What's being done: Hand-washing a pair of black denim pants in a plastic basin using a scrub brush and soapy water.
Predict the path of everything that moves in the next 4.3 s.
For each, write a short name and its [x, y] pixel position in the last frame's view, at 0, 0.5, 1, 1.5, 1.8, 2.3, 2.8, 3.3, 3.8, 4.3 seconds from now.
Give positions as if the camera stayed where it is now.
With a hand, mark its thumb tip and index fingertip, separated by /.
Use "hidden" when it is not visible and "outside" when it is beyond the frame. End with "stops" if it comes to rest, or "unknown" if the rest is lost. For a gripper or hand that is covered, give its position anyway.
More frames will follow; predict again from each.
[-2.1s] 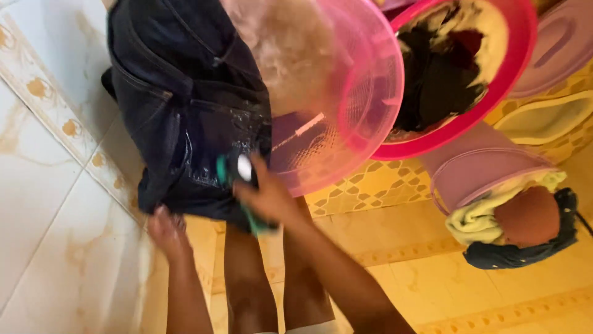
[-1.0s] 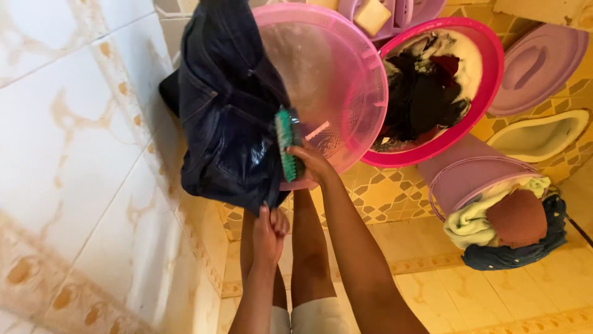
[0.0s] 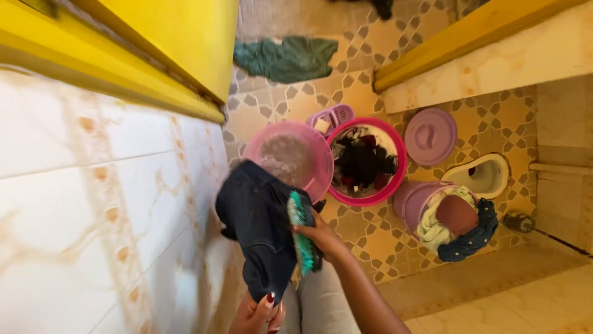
black denim pants: [261, 223] [294, 263] outside [338, 215] [309, 211] [345, 183] [293, 209] [286, 210] [315, 216] [295, 198]
green-bristled scrub brush: [303, 232] [356, 252] [512, 280] [392, 199] [361, 208] [318, 209] [349, 208] [315, 213] [345, 244] [344, 196]
left hand: [270, 294]/[271, 309] outside/[316, 318] outside [287, 199]/[296, 222] [284, 226]/[285, 222] [310, 234]/[301, 207] [282, 229]/[282, 212] [285, 239]/[273, 216] [282, 231]/[291, 210] [263, 260]/[283, 224]
right hand: [294, 227]/[302, 205] [347, 260]/[357, 199] [499, 301]/[572, 173] [378, 217]/[453, 156] [349, 220]/[408, 171] [306, 242]/[357, 187] [342, 215]/[346, 183] [306, 228]/[318, 189] [341, 264]/[337, 223] [353, 191]/[349, 183]

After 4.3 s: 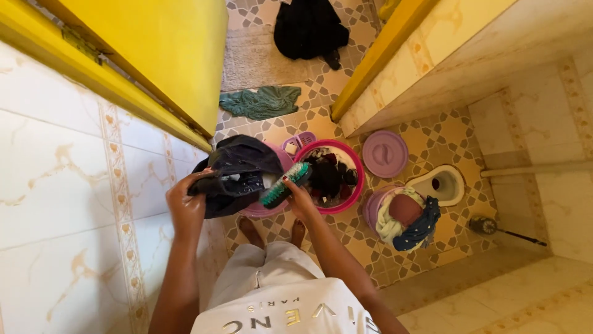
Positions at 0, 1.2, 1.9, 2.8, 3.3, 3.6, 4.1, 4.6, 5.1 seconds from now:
black denim pants: [233, 176] [223, 186] [236, 181] [241, 163] [257, 205] [243, 171] [257, 181] [272, 189] [274, 189]
green-bristled scrub brush: [284, 186] [313, 154] [331, 168] [368, 179] [342, 199] [344, 155] [341, 192] [338, 214] [354, 228]
left hand: [198, 194]/[207, 172] [163, 211]/[171, 196] [159, 202]/[162, 193] [163, 169]/[171, 162] [202, 221]/[208, 212] [176, 189]/[180, 178] [203, 220]/[208, 203] [241, 232]/[251, 215] [244, 234]/[256, 220]
right hand: [288, 181]/[287, 177] [310, 150]/[307, 147] [331, 164]/[327, 160] [375, 168]/[365, 160] [343, 187]/[339, 186] [342, 149]/[337, 146] [338, 183]/[338, 183] [335, 213]/[338, 208] [349, 229]/[354, 222]

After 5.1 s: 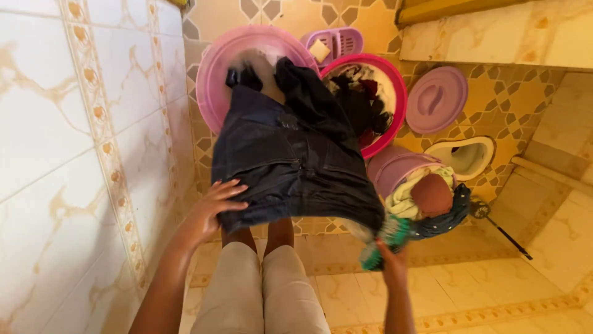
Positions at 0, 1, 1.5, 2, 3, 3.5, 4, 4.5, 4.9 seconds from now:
black denim pants: [292, 153] [279, 111] [277, 106] [285, 111] [272, 103] [268, 101] [261, 104] [272, 109] [262, 98]
green-bristled scrub brush: [386, 241] [306, 179] [283, 127] [284, 130] [301, 157] [305, 171] [296, 136] [295, 163] [309, 154]
left hand: [220, 221]/[247, 206] [234, 186]/[237, 181] [235, 130]/[235, 126] [250, 124]/[250, 131] [227, 155]/[235, 158] [242, 139]/[249, 136] [223, 121]/[220, 119] [238, 147]/[234, 142] [220, 124]/[221, 123]
right hand: [380, 241]/[388, 230] [293, 180]/[304, 172] [275, 126]/[286, 115] [282, 134]/[281, 130] [297, 169]/[295, 145] [303, 186]/[297, 167] [294, 137]/[295, 128] [291, 163]/[296, 155] [297, 158]/[299, 144]

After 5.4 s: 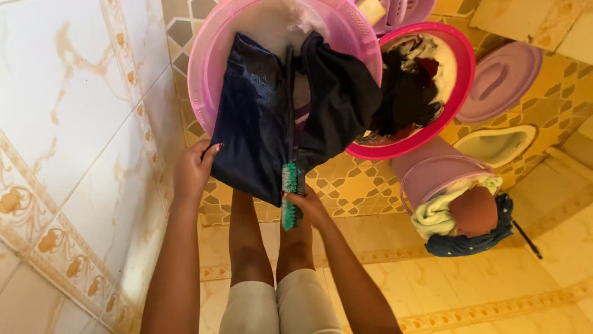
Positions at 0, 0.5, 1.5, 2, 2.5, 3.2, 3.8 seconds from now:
black denim pants: [283, 116] [279, 102] [306, 107] [323, 114] [312, 113] [317, 109] [325, 111]
green-bristled scrub brush: [292, 196] [303, 117] [244, 177] [259, 74] [277, 101] [252, 145] [240, 116]
left hand: [220, 145]/[215, 140] [261, 140]/[254, 122] [248, 147]/[222, 141] [236, 145]/[219, 140] [234, 135]/[208, 130] [229, 141]/[206, 135] [231, 144]/[216, 136]
right hand: [287, 193]/[288, 183] [293, 123]/[306, 106] [246, 184]/[250, 148] [255, 76]/[269, 60] [274, 96]/[290, 81] [249, 130]/[259, 100] [242, 104]/[254, 78]

